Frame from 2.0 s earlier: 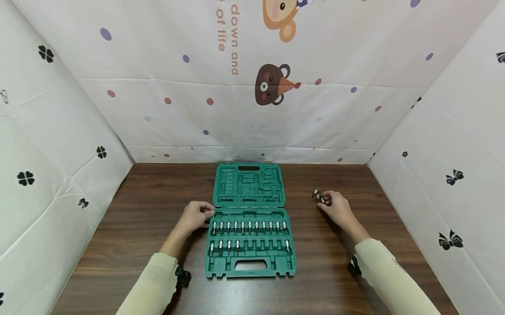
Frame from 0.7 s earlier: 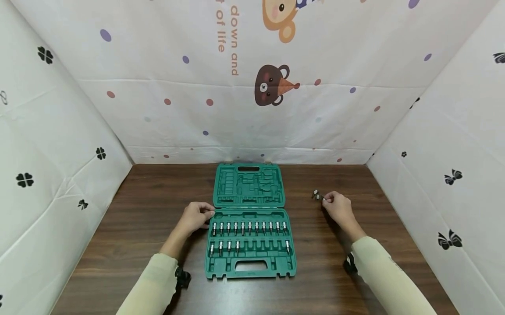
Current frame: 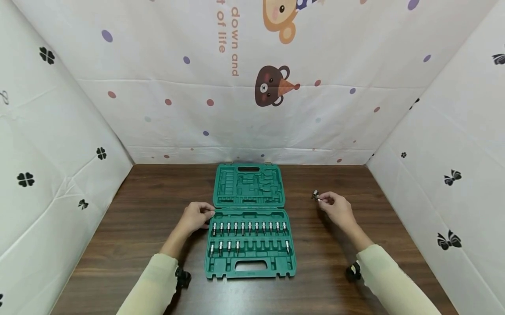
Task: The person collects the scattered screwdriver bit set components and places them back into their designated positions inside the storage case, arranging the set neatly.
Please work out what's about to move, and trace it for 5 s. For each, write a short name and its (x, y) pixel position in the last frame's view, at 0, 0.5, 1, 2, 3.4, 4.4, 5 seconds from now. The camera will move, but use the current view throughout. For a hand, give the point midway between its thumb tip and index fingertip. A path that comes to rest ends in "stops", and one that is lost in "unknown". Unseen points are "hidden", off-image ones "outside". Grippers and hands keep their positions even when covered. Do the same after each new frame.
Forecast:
silver and black screwdriver bit: (320, 199) (305, 203) (292, 208) (260, 227) (246, 246) stops
right hand: (322, 201) (309, 205) (294, 210) (262, 230) (244, 247) stops

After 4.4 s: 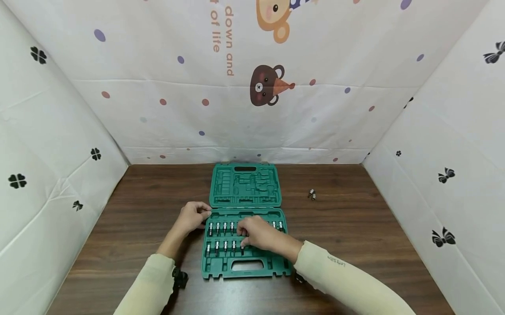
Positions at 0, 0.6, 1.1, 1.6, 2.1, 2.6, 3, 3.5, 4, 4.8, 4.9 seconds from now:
right hand: (239, 245) (239, 244) (243, 240) (263, 225) (282, 213) (302, 202) (311, 200) (315, 199) (317, 199) stops

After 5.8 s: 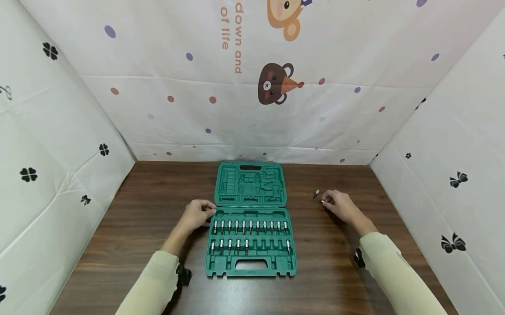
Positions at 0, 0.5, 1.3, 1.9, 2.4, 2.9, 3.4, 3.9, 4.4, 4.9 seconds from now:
silver and black screwdriver bit: (324, 202) (318, 204) (303, 207) (286, 218) (272, 226) (260, 234) (256, 242) (255, 246) stops
right hand: (326, 204) (321, 204) (305, 207) (288, 217) (273, 225) (261, 236) (257, 244) (254, 247) (253, 243) (252, 242)

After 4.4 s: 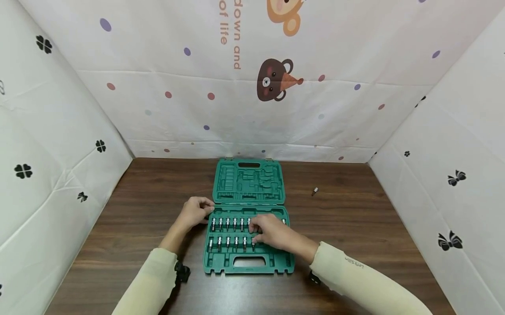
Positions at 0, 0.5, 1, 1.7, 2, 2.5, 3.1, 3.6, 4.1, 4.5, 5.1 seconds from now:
right hand: (251, 241) (251, 240) (250, 240) (262, 229) (274, 218) (300, 202) (319, 191) stops

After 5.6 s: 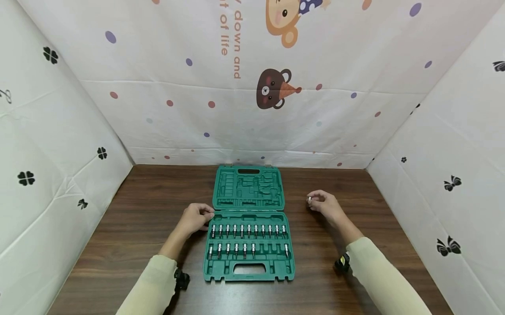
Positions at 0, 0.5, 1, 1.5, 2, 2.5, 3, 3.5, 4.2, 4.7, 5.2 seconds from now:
silver and black screwdriver bit: (309, 200) (302, 205) (292, 212) (282, 222) (270, 235) (263, 243) (262, 248) stops
right hand: (311, 200) (304, 204) (293, 211) (282, 222) (271, 236) (265, 246) (261, 249) (259, 246) stops

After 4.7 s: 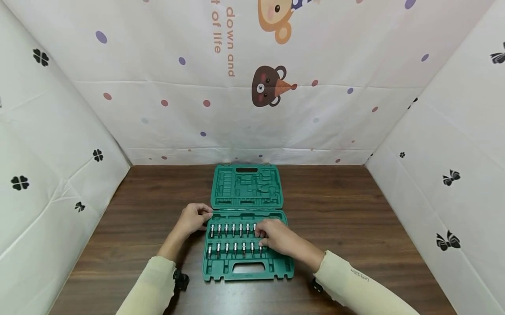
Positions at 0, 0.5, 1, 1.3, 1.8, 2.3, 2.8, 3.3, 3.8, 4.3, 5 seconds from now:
green plastic tool case: (248, 221) (248, 221) (248, 221) (248, 221) (248, 221) (248, 221) (248, 221) (248, 222) (248, 220) (250, 218) (257, 209)
left hand: (212, 215) (213, 216) (212, 215) (212, 214) (210, 200) (209, 186) (211, 183) (213, 186) (213, 183) (215, 180) (221, 175)
right hand: (258, 244) (258, 244) (259, 242) (265, 231) (277, 208) (283, 187) (283, 183) (281, 184) (282, 182) (287, 180) (296, 173)

